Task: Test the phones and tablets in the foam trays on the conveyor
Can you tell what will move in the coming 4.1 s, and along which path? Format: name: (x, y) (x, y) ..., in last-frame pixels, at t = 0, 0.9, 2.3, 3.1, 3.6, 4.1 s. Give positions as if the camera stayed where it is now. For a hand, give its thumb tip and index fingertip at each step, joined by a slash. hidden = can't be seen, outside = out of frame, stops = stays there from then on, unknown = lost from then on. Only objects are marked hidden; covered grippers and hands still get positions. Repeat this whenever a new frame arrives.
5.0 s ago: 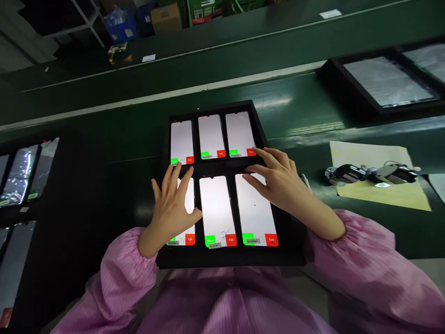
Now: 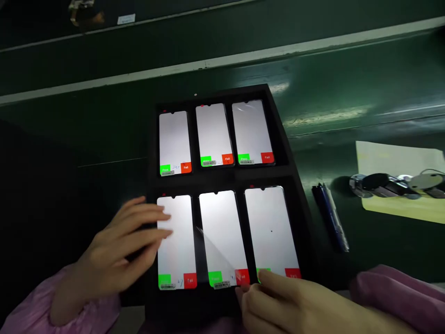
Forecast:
clear screen film with barcode: (219, 243) (226, 186) (222, 235) stops
clear screen film with barcode: (177, 242) (177, 242) (166, 244) (181, 172) (180, 177) (177, 179)
left hand: (151, 232)/(168, 231) (162, 245)/(167, 248) (131, 217)/(138, 223) (154, 198)/(165, 193) (146, 259)/(162, 244) (150, 286)/(169, 259)
right hand: (250, 328)/(257, 323) (257, 173)/(267, 176) unknown

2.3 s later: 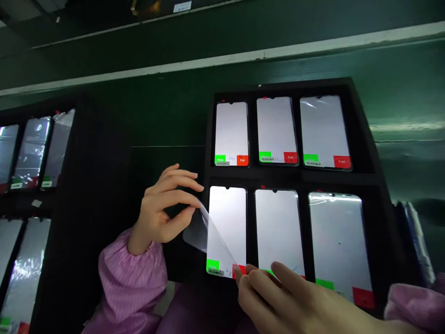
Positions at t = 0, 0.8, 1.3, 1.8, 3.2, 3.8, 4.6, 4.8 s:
black foam tray of six phones: (280, 177) (280, 177) (280, 177) (280, 177) (280, 177) (277, 177) (276, 219) (276, 219)
clear screen film with barcode: (217, 234) (238, 164) (239, 169) (237, 171) (228, 235) stops
left hand: (192, 202)/(200, 209) (210, 187)/(217, 184) (201, 244)/(215, 234) (206, 270)/(224, 249) (189, 294)/(207, 279) (191, 216)/(193, 191) (274, 147)/(256, 126) (269, 161)/(251, 135)

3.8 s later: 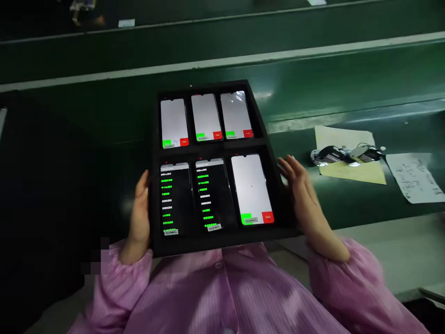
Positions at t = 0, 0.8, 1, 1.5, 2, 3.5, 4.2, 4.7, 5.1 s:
black foam tray of six phones: (211, 150) (216, 180) stops
clear screen film with barcode: (236, 115) (236, 115) (236, 115) (245, 138) (245, 134) (238, 108) (241, 139) stops
clear screen film with barcode: (207, 118) (207, 118) (207, 118) (207, 118) (207, 118) (207, 118) (207, 118) (208, 143) (209, 140)
left hand: (146, 190)/(149, 173) (208, 130)/(195, 118) (208, 142)/(193, 125) (237, 160)/(238, 157) (211, 128)/(220, 129) (213, 116)/(217, 121) unknown
right hand: (294, 181)/(278, 162) (243, 115)/(241, 112) (238, 114)/(237, 116) (257, 161)/(250, 167) (279, 149)/(260, 161) (254, 93)/(254, 97) unknown

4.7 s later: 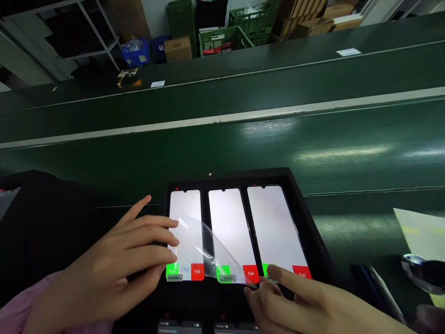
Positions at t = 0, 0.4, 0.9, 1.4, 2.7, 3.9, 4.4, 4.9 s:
clear screen film with barcode: (228, 241) (230, 240) (227, 196) (228, 187) (227, 191) (228, 238) stops
clear screen film with barcode: (186, 235) (186, 235) (186, 235) (186, 235) (186, 235) (174, 244) (180, 238) (185, 201)
left hand: (156, 254)/(175, 265) (172, 218)/(184, 220) (173, 193)/(179, 188) (193, 192)/(200, 190) (167, 195)/(173, 189) (117, 253)/(129, 260) (143, 212)/(149, 222) (165, 185)/(176, 191)
right hand: (264, 325)/(253, 316) (254, 287)/(254, 290) (235, 183)/(236, 187) (235, 183)/(243, 185) (240, 181)/(239, 184) unknown

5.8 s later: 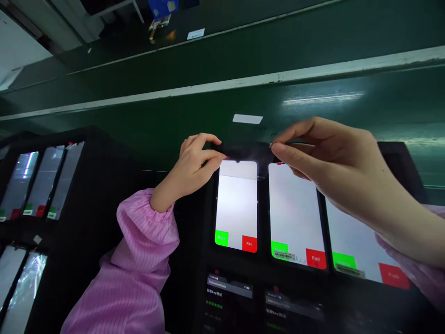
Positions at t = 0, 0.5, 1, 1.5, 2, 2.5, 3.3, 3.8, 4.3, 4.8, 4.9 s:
clear screen film with barcode: (243, 147) (241, 156) (236, 170) (233, 184) (236, 209) stops
left hand: (217, 155)/(227, 162) (202, 201)/(218, 193) (211, 266)/(237, 255) (180, 242)/(192, 234) (199, 261)/(220, 243) (205, 227)/(211, 204) (215, 211)/(219, 186) outside outside (181, 308)/(189, 282) (195, 291)/(206, 262)
right hand: (268, 151)/(273, 149) (262, 159)/(269, 158) (259, 175)/(268, 175) (255, 191)/(257, 187) (339, 301)/(316, 272) (318, 254)/(306, 221) (385, 242)/(363, 196) unknown

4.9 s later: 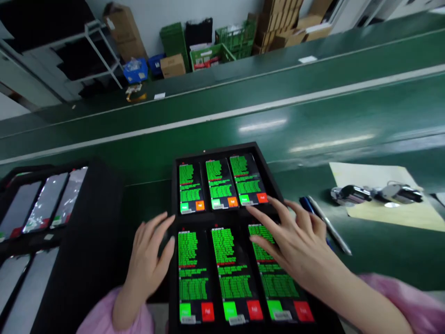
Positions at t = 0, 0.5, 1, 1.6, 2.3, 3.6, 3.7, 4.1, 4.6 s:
left hand: (170, 234)/(175, 214) (161, 241)/(172, 223) (159, 323)/(176, 304) (165, 239)/(166, 218) (171, 327)/(180, 300) (177, 303)/(173, 276) (179, 305)/(177, 279) (181, 296)/(176, 270) (177, 313)/(176, 288)
right hand: (252, 229)/(248, 204) (229, 245)/(222, 215) outside/(222, 307) (262, 239)/(253, 218) outside/(242, 291) (300, 314)/(287, 284) (302, 318)/(289, 292) (298, 309)/(283, 294) (299, 308)/(283, 292)

